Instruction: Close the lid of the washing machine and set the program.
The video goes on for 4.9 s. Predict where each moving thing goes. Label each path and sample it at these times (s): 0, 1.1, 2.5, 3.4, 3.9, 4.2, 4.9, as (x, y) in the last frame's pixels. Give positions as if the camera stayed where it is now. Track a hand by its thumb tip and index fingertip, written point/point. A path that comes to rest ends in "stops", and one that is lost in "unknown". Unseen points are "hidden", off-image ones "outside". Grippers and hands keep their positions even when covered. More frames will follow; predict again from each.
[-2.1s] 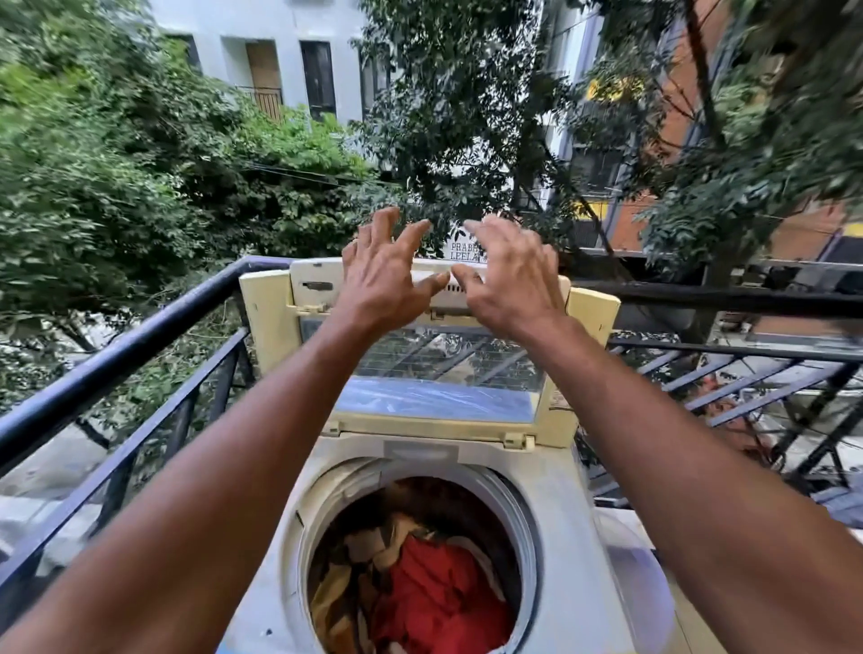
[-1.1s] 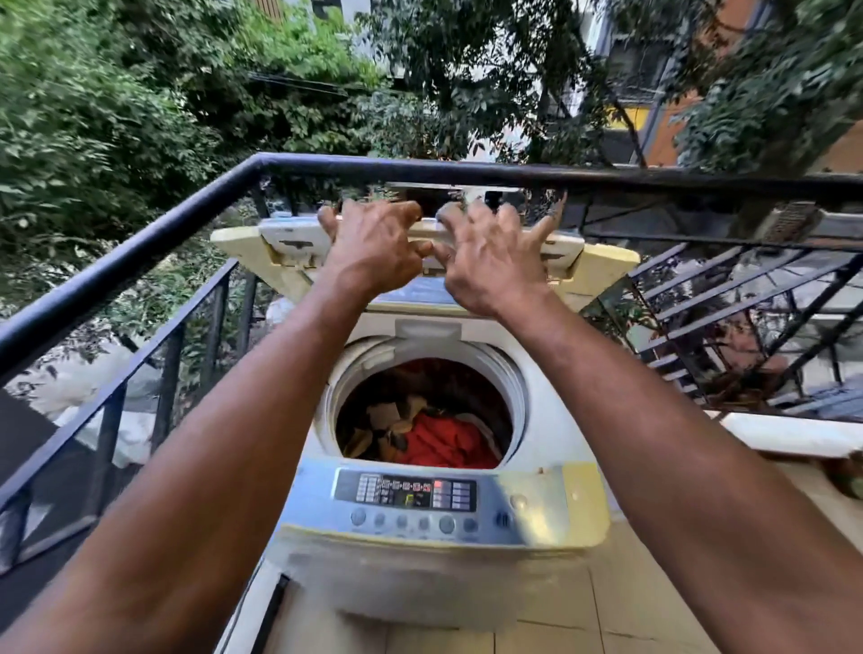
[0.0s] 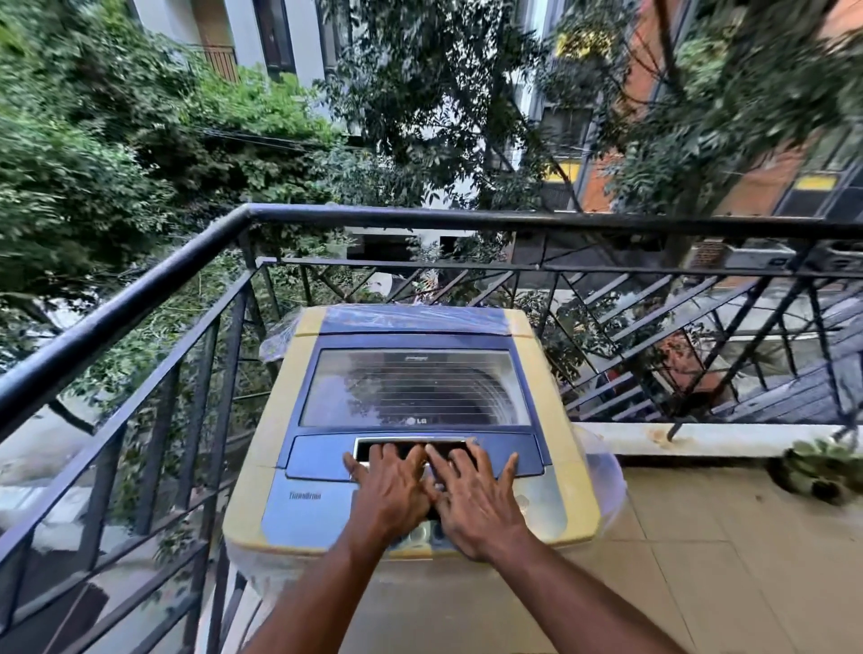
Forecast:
left hand: (425, 476)/(422, 458) (349, 475)/(334, 437) (373, 588)/(352, 518) (369, 590)/(344, 518) (370, 593)/(347, 517) (370, 594)/(347, 520) (365, 579)/(340, 500)
right hand: (432, 478)/(432, 439) (473, 475)/(500, 418) (479, 592)/(487, 525) (479, 585)/(491, 516) (476, 589)/(483, 527) (476, 590)/(485, 524) (483, 566)/(502, 495)

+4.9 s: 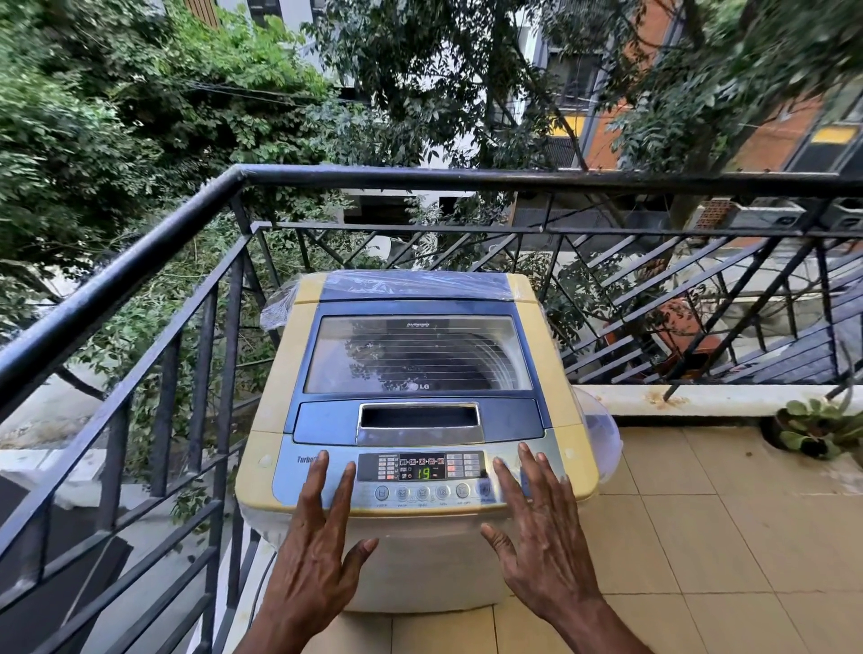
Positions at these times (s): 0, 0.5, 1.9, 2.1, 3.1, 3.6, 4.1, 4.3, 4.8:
left hand: (374, 536)/(348, 464) (376, 514)/(353, 445) (377, 515)/(354, 453) (376, 513)/(355, 452) (386, 515)/(362, 452) (381, 509)/(358, 444) (389, 494)/(365, 430) (401, 477)/(381, 415) (407, 449)/(392, 398)
right hand: (486, 523)/(505, 457) (494, 505)/(513, 443) (502, 517)/(513, 478) (505, 517)/(513, 481) (503, 513)/(511, 482) (493, 501)/(509, 450) (467, 483)/(486, 430) (444, 474)/(464, 417) (421, 458)/(445, 394)

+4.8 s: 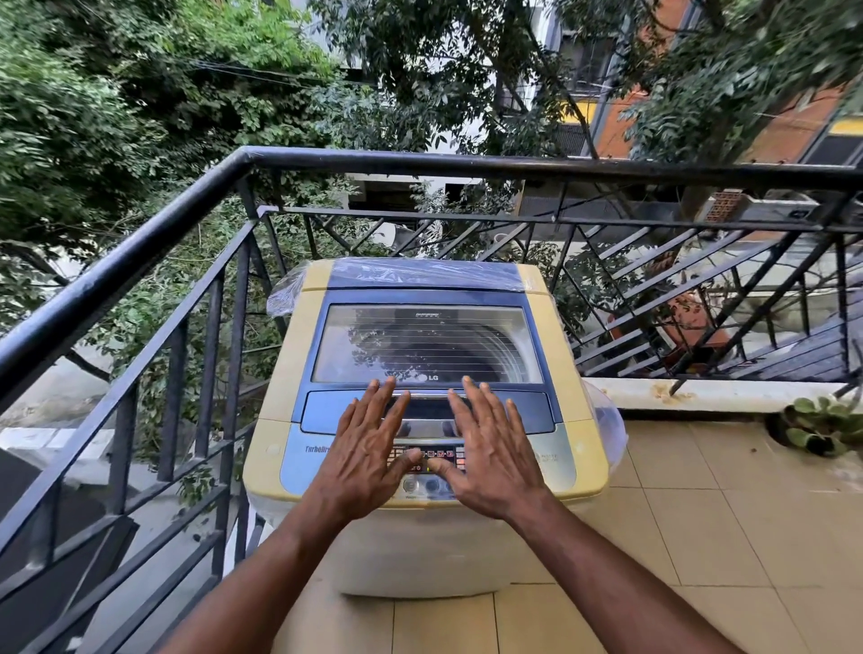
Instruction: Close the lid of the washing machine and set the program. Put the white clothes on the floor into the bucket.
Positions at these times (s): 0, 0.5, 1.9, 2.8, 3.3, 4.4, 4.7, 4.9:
left hand: (417, 443)/(402, 390) (379, 436)/(365, 384) (385, 427)/(372, 377) (387, 424)/(375, 374) (414, 407)/(407, 357) (857, 549)/(839, 473) outside outside
right hand: (431, 452)/(456, 387) (470, 436)/(500, 380) (473, 429)/(504, 378) (472, 425)/(502, 376) (491, 422)/(534, 371) outside outside outside

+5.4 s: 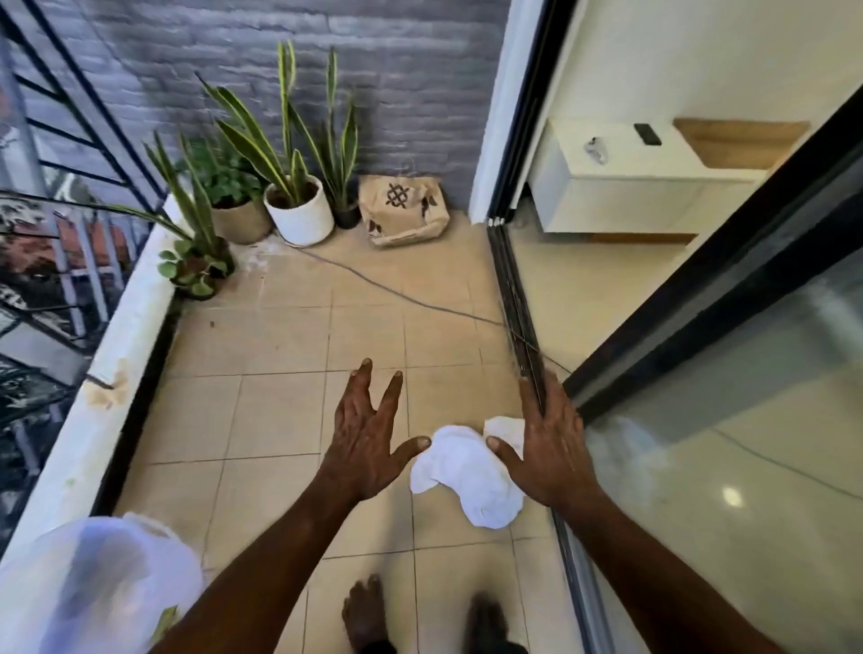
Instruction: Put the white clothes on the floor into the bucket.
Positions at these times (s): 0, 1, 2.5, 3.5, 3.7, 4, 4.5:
larger white cloth: (467, 475) (467, 475) (412, 479) (405, 488) (404, 489) (402, 491) (355, 451)
smaller white cloth: (507, 436) (507, 436) (505, 450) (424, 451) (422, 458) (409, 461) (355, 425)
left hand: (432, 436)/(399, 375) (466, 494)/(457, 451) (400, 479)/(396, 474) (409, 472)/(379, 451) (407, 486)/(376, 456) (401, 483)/(390, 465) (354, 451)/(336, 426)
right hand: (492, 437)/(528, 383) (482, 475)/(491, 448) (479, 456)/(495, 442) (446, 469)/(470, 443) (434, 482)/(454, 445) (417, 493)/(416, 470) (375, 457)/(358, 422)

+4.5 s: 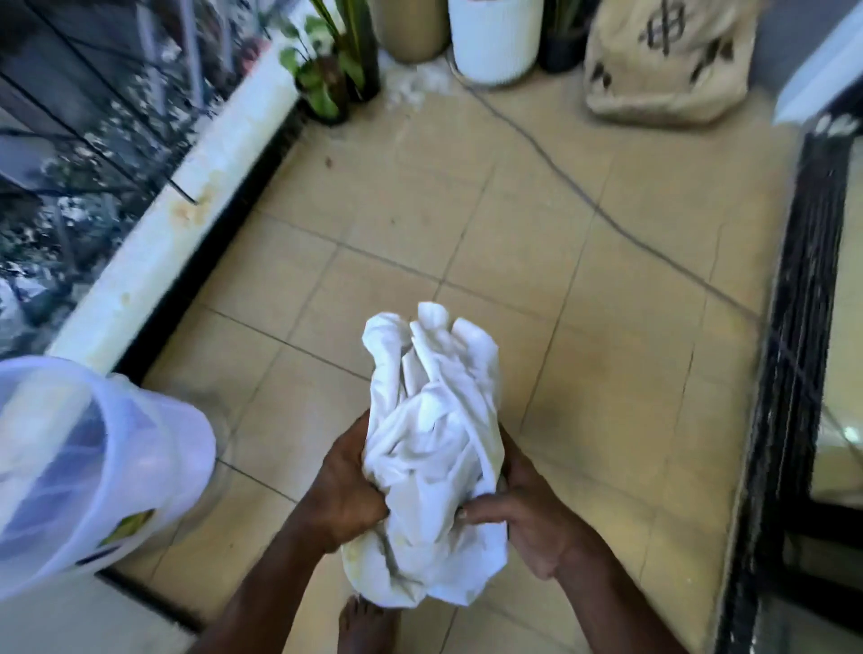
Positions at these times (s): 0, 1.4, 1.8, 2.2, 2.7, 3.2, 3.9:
larger white cloth: (418, 499) hidden hidden hidden outside outside (80, 478)
smaller white cloth: (442, 432) hidden hidden hidden outside outside (104, 441)

